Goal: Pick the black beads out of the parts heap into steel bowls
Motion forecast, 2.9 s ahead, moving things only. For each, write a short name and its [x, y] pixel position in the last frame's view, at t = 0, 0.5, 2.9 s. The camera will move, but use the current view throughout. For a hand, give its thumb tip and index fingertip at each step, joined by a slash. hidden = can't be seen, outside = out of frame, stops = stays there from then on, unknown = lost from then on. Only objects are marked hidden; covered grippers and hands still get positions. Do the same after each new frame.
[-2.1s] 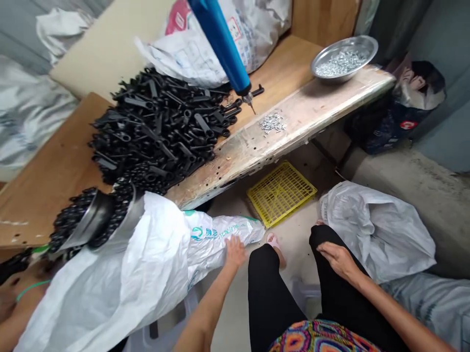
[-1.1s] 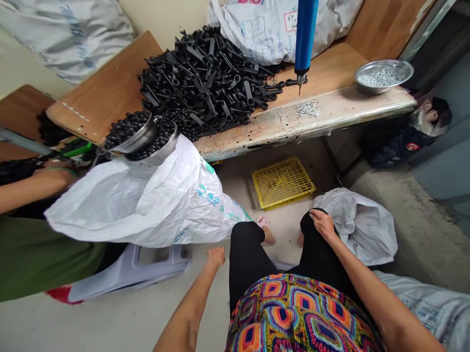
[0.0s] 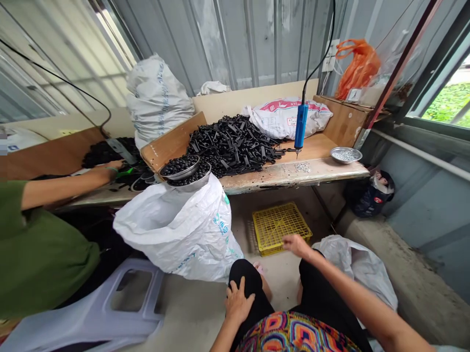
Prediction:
left hand: [250, 296]/[242, 279] [253, 298]/[247, 280] [247, 77]/[249, 82]
right hand: [286, 245]/[283, 245] [294, 308]/[288, 302] [298, 90]/[304, 91]

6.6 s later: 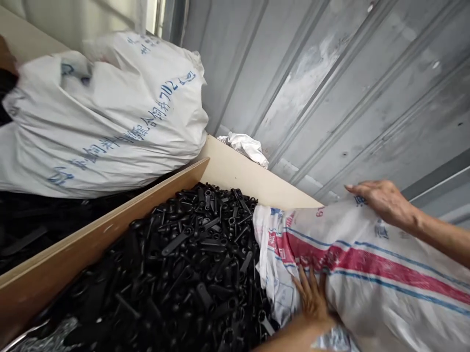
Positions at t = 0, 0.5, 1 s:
white woven sack with red stripe: [360, 274] [321, 218] [258, 206]

